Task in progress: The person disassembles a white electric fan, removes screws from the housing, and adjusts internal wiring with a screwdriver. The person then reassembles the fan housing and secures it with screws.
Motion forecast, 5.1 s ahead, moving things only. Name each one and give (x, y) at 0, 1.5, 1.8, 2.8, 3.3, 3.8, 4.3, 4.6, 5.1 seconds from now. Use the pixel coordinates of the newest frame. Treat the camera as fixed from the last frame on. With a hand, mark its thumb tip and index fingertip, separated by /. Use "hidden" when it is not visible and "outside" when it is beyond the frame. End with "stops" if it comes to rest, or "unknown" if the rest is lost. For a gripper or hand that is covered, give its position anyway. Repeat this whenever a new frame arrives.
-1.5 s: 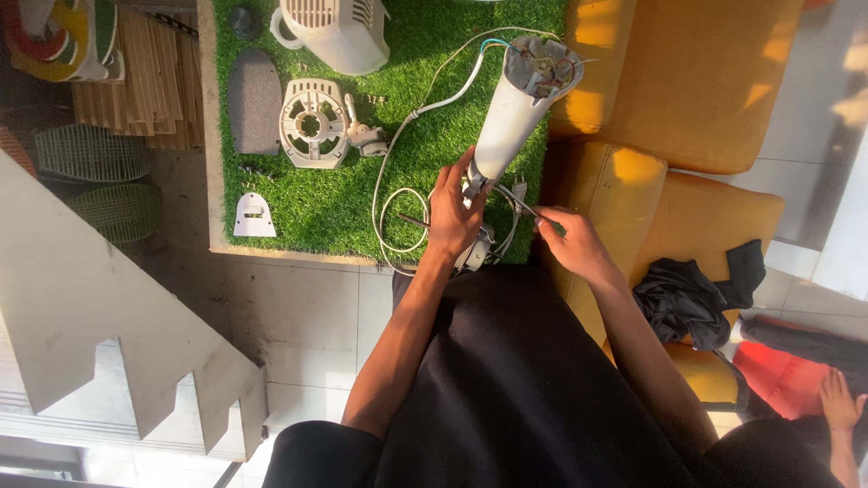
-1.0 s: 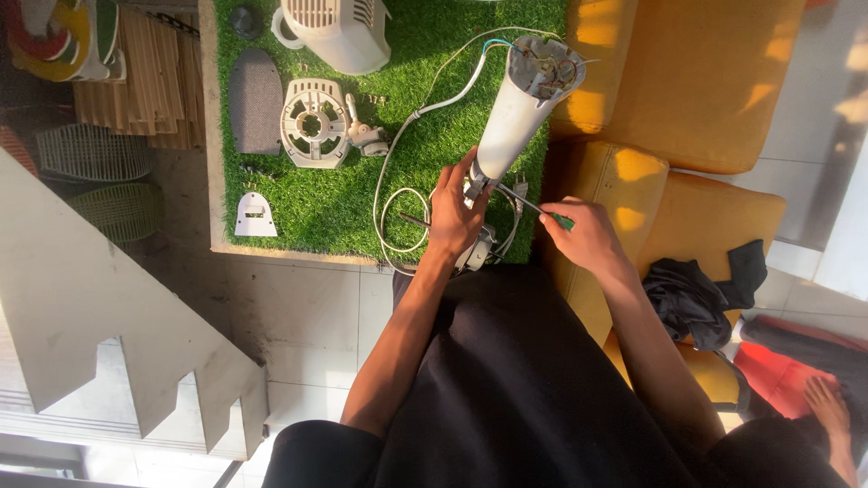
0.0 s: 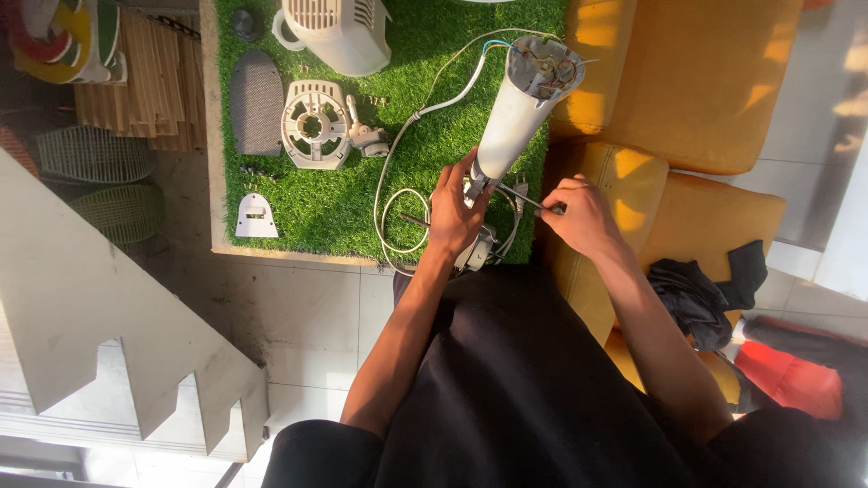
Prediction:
left hand: (489, 188)/(475, 147) (490, 188)/(476, 146) (491, 188)/(475, 146) (502, 197)/(483, 144) (498, 191)/(478, 130) (500, 195)/(493, 139) (501, 197)/(489, 140) (497, 197)/(483, 142) (496, 191)/(481, 139)
right hand: (541, 211)/(545, 203) (531, 211)/(531, 200) (536, 204)/(524, 201) (535, 203)/(527, 192) (530, 204)/(526, 196) (531, 203)/(531, 197) (530, 205)/(536, 201) (518, 206)/(514, 200) (504, 196)/(510, 182)

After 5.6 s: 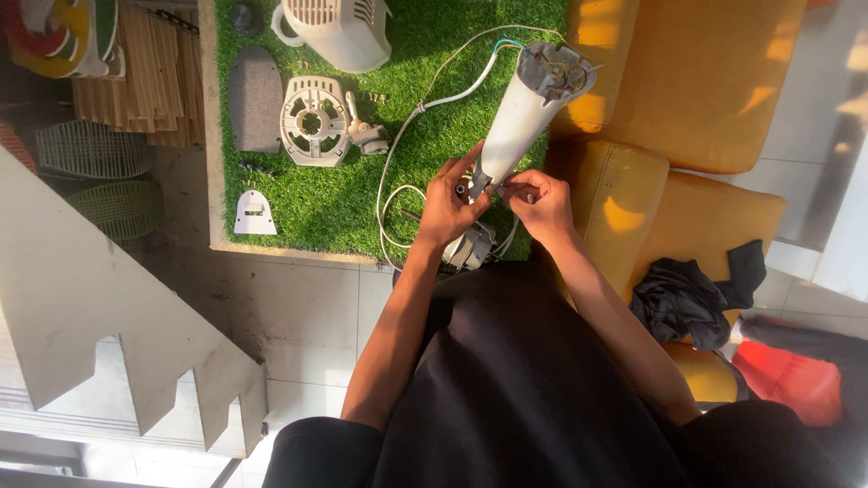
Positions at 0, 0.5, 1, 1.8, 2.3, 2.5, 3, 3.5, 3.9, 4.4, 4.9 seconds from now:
white fan stand housing: (522, 118) (532, 124) (525, 120) (522, 117) (520, 119) (511, 117) (513, 118) (489, 103) (456, 94) stops
green-handled screwdriver: (528, 195) (524, 202) (522, 198) (523, 199) (523, 200) (517, 199) (543, 240) (549, 245) (554, 249) stops
silver metal bolt: (499, 188) hidden hidden hidden hidden hidden hidden (500, 193) (511, 196) (516, 203) (515, 202)
left hand: (489, 195)/(481, 143) (514, 192)/(488, 145) (510, 187)/(486, 143) (512, 176)/(491, 136) (508, 180)/(487, 143) (508, 174)/(485, 134) (507, 175)/(489, 145) (490, 162)/(476, 129) (439, 144)/(455, 147) (420, 158)/(410, 139) (426, 153)/(423, 144)
right hand: (503, 193)/(507, 188) (506, 193)/(508, 182) (499, 191)/(509, 188) (496, 193)/(504, 190) (498, 191)/(508, 195) (498, 194)/(507, 194) (506, 189)/(503, 193) (509, 206)/(513, 209) (519, 211)/(522, 216) (527, 209)/(525, 213) (526, 209)/(524, 205)

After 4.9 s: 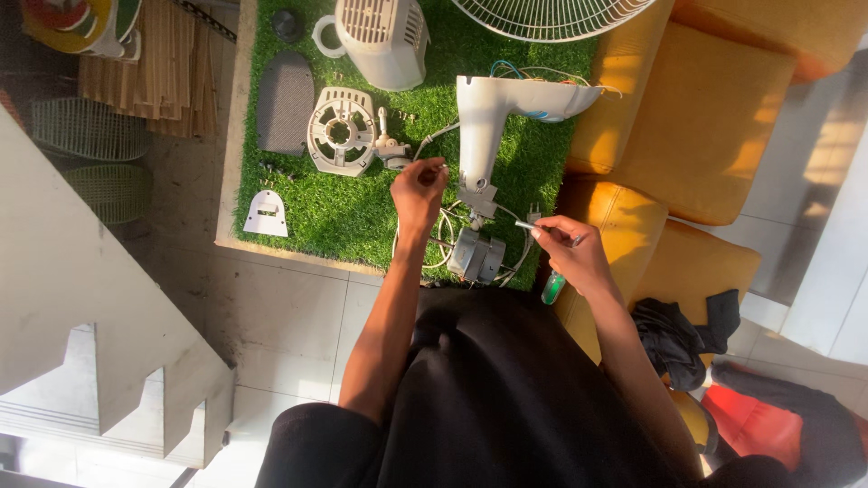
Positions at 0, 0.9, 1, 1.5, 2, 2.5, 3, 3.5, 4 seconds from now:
green-handled screwdriver: (557, 278) (484, 290) (475, 296) (430, 325) (417, 322) (407, 320) (408, 317) (413, 309) (378, 317)
silver metal bolt: (525, 225) (432, 252) (424, 256) (385, 277) (351, 290) (334, 292) (351, 284) (333, 283) (346, 280)
small metal nut: (442, 167) (422, 244) (413, 250) (375, 271) (332, 290) (307, 295) (298, 296) (289, 296) (328, 276)
left hand: (443, 170)/(440, 161) (417, 252)/(423, 231) (406, 258)/(412, 239) (367, 275)/(376, 261) (324, 291)/(331, 263) (301, 307)/(300, 277) (291, 290)/(301, 265) (263, 319)/(273, 289) (328, 300)/(329, 263)
right hand: (536, 233)/(532, 229) (446, 262)/(443, 239) (437, 266)/(435, 245) (394, 288)/(396, 266) (372, 296)/(379, 278) (361, 293)/(365, 279) (363, 289)/(365, 276) (372, 277)/(375, 266) (355, 287)/(356, 272)

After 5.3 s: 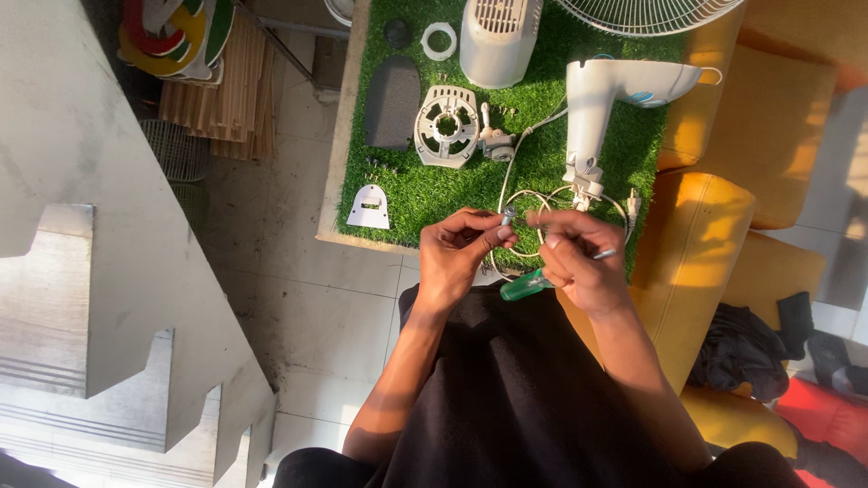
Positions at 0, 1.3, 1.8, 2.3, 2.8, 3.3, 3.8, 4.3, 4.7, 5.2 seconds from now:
green-handled screwdriver: (542, 278) (532, 291) (528, 293) (526, 290) (527, 298) (531, 289) (534, 277) (539, 284) (538, 289) (533, 292)
silver metal bolt: (507, 218) (498, 209) (497, 214) (492, 211) (485, 210) (510, 223) (535, 219) (517, 203) stops
left hand: (503, 232)/(503, 220) (494, 224)/(495, 214) (491, 226)/(492, 217) (485, 225)/(485, 215) (483, 226)/(477, 220) (505, 234)/(487, 225) (517, 230)/(524, 216) (499, 216)/(503, 208) stops
right hand: (550, 245)/(538, 217) (540, 243)/(519, 235) (542, 242)/(523, 230) (538, 243)/(516, 226) (539, 244)/(526, 250) (534, 232)/(516, 220) (551, 214)/(536, 207) (565, 225)/(543, 223) (575, 221)/(559, 233) (570, 219)/(551, 228)

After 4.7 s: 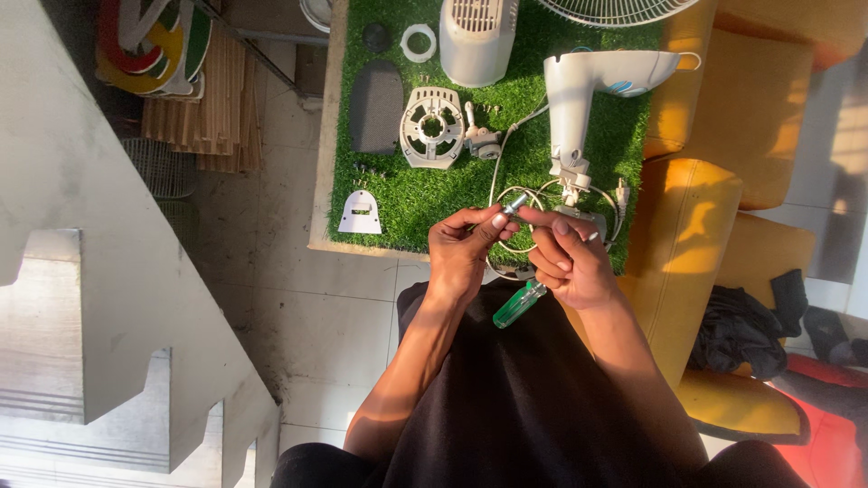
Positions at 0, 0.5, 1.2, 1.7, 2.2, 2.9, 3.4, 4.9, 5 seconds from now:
green-handled screwdriver: (533, 289) (529, 292) (530, 295) (547, 270) (570, 245) (571, 252) (585, 279) (609, 372) (580, 377)
silver metal bolt: (514, 206) (511, 206) (506, 206) (508, 213) (512, 222) (512, 227) (538, 249) (552, 345) (540, 337)
small metal nut: hidden hidden hidden hidden (500, 222) (499, 226) hidden (544, 345) (535, 337)
left hand: (497, 220)/(499, 209) (496, 221)/(495, 210) (492, 221)/(493, 210) (489, 227)/(489, 212) (494, 236)/(491, 207) (509, 237)/(501, 217) (529, 251)/(521, 238) (551, 361)/(542, 334) (537, 351)/(534, 330)
right hand: (567, 219)/(551, 231) (561, 217)/(544, 227) (554, 216)/(534, 234) (533, 234)/(522, 208) (518, 232)/(516, 214) (523, 237)/(522, 222) (541, 254)/(543, 243) (567, 355)/(564, 342) (553, 346)/(548, 334)

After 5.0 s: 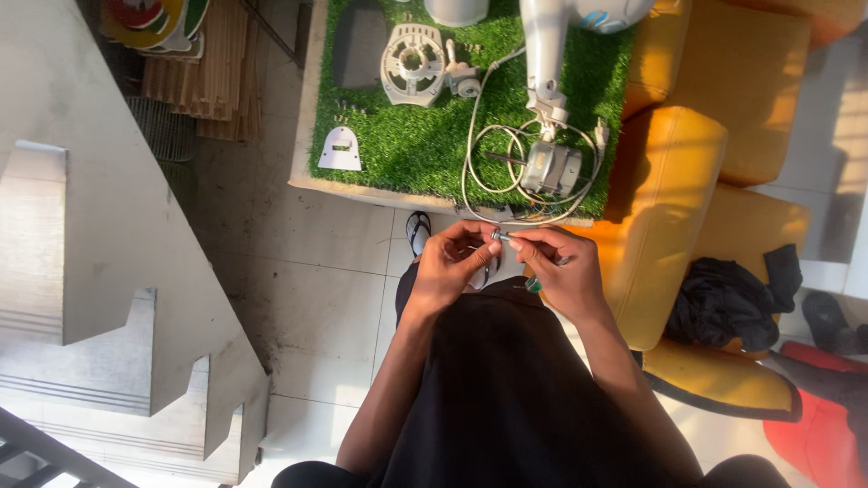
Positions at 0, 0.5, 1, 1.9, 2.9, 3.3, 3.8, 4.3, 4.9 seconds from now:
green-handled screwdriver: (542, 278) (472, 247) (446, 223) (427, 227) (497, 213) (571, 149) (552, 136) (548, 142) (540, 150)
metal fan motor: (551, 169) (551, 169) (551, 169) (551, 169) (551, 169) (543, 168) (538, 167) (535, 171) (530, 179)
silver metal bolt: (503, 237) (365, 162) (351, 134) (360, 132) stops
left hand: (497, 246)/(497, 230) (361, 160)/(366, 145) (352, 147)/(356, 120) (359, 145)/(361, 116) (416, 187)/(429, 168) (500, 100)/(492, 80) (548, 72)/(527, 63) (543, 66)/(526, 56) (538, 60)/(519, 52)
right hand: (516, 248)/(512, 238) (469, 190)/(469, 198) (443, 203)/(437, 207) (420, 208)/(414, 213) (495, 192)/(501, 180) (543, 155)/(559, 139) (534, 167)/(551, 138) (532, 174)/(548, 143) (529, 182)/(547, 149)

